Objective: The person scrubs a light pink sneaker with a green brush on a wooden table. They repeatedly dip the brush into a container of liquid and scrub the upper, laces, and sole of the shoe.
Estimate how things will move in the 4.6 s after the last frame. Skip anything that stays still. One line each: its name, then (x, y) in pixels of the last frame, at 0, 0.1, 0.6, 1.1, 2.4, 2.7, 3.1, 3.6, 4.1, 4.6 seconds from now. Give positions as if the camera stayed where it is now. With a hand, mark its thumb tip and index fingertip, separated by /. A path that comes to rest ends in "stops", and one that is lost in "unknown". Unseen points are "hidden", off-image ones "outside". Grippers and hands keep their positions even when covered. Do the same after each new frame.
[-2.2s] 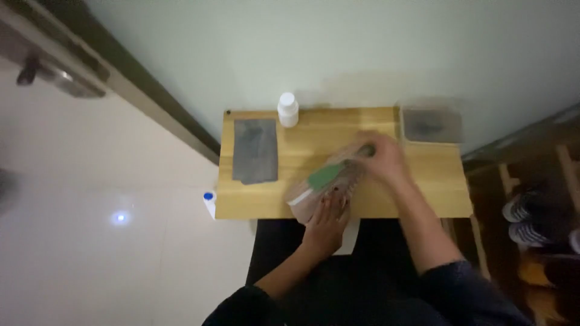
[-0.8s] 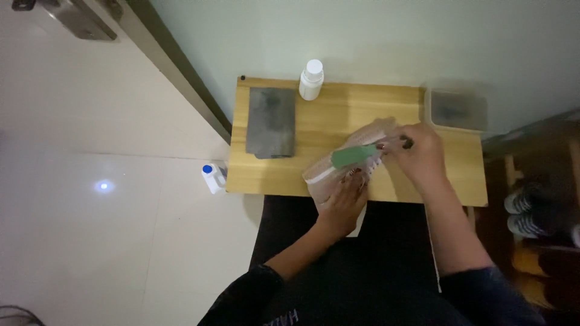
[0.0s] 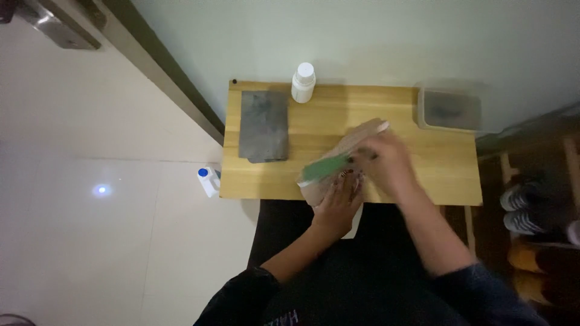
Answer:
light pink sneaker: (343, 156) (328, 173) (337, 177) (341, 165) (340, 163) (341, 161) (343, 161) (345, 159) (342, 159) (344, 153)
green scrub brush: (335, 163) (360, 156) (346, 160) (378, 142) (390, 127) (400, 118) (411, 115) (401, 116) (375, 136) (433, 144)
right hand: (355, 159)/(352, 150) (378, 149)/(377, 139) (372, 155)/(372, 145) (409, 136)/(403, 126) (416, 121)/(416, 115) (428, 119)/(424, 106) (441, 107)/(437, 92) (422, 108)/(421, 99) (396, 126)/(390, 123) (447, 157)/(446, 163)

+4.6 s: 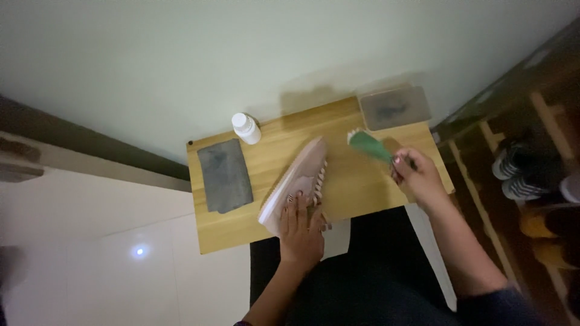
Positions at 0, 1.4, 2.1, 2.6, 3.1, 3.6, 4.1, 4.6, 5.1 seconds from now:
light pink sneaker: (297, 184) (300, 183) (298, 188) (295, 186) (293, 185) (293, 184) (294, 181) (291, 183) (287, 192)
green scrub brush: (378, 150) (309, 199) (294, 221) (287, 213) (281, 218) (285, 218) (294, 194) (301, 190) (313, 168)
left hand: (319, 225)/(319, 206) (323, 227)/(320, 209) (326, 233)/(327, 215) (331, 222)/(325, 214) (327, 221)/(323, 213) (331, 225)/(325, 208) (323, 225)/(324, 202) (333, 223)/(330, 200) (329, 219)/(328, 192)
right hand: (395, 159)/(395, 166) (331, 200)/(325, 195) (317, 207)/(302, 206) (310, 197)/(304, 193) (297, 196)/(292, 195) (300, 196)/(294, 196) (315, 176)/(312, 173) (319, 177)/(316, 172) (338, 161)/(335, 156)

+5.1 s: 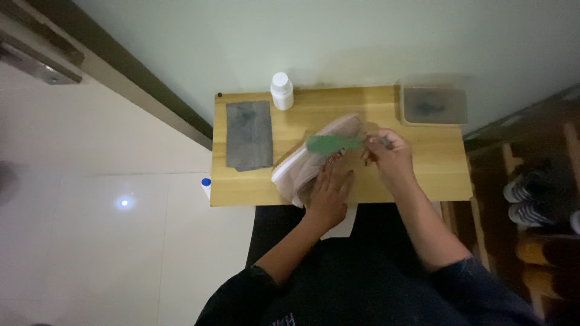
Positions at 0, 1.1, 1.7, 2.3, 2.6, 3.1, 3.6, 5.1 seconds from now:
green scrub brush: (343, 143) (362, 119) (357, 128) (347, 136) (336, 154) (332, 155) (371, 127) (347, 158)
left hand: (345, 197)/(352, 170) (343, 186)/(348, 175) (344, 186)/(348, 175) (346, 186)/(350, 174) (345, 189)/(350, 176) (343, 189)/(348, 175) (344, 199)/(349, 176) (336, 191)/(345, 182)
right hand: (370, 142)/(368, 136) (392, 118)/(390, 113) (385, 126)/(385, 120) (375, 136)/(370, 132) (360, 149)/(356, 146) (356, 152)/(353, 147) (398, 137)/(395, 130) (375, 151)/(369, 147)

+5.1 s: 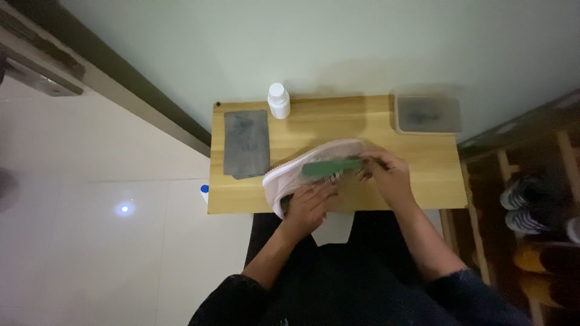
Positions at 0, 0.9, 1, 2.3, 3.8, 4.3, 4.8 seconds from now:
light pink sneaker: (308, 177) (306, 168) (306, 170) (300, 170) (308, 164) (311, 169) (315, 169)
green scrub brush: (341, 167) (345, 157) (335, 163) (335, 163) (351, 149) (354, 164) (364, 158)
left hand: (329, 199)/(338, 191) (314, 201)/(314, 178) (314, 201)/(316, 179) (293, 196)/(295, 196) (327, 195)/(332, 186) (324, 204)/(330, 194) (299, 198)/(288, 160)
right hand: (368, 159)/(362, 155) (370, 165)/(366, 163) (363, 169)/(358, 167) (364, 163)/(356, 159) (380, 150)/(381, 142) (386, 158)/(388, 149) (393, 151)/(399, 139)

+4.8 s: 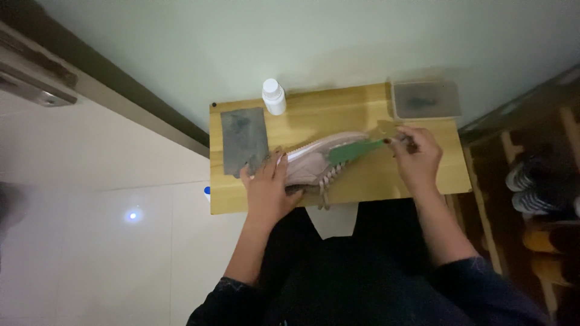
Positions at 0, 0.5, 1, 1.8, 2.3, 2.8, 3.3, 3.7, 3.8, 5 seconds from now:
light pink sneaker: (314, 163) (313, 163) (315, 163) (316, 162) (318, 163) (316, 158) (319, 161) (323, 158) (323, 156) (319, 156)
green scrub brush: (362, 149) (353, 148) (355, 142) (358, 144) (382, 127) (387, 143) (375, 135) (379, 132) (383, 127) (377, 130)
left hand: (299, 194)/(286, 156) (288, 189)/(282, 164) (283, 177)/(280, 163) (283, 179)/(281, 163) (285, 183)/(283, 166) (282, 167)/(282, 157) (299, 185)/(290, 161) (299, 181)/(294, 158) stops
right hand: (391, 140)/(397, 127) (383, 137)/(383, 129) (382, 139)/(378, 131) (385, 133)/(381, 127) (410, 141)/(402, 129) (406, 159)/(394, 139) (385, 144)/(380, 139) (393, 141)/(383, 139) (398, 133)/(386, 128) (396, 137)/(386, 139)

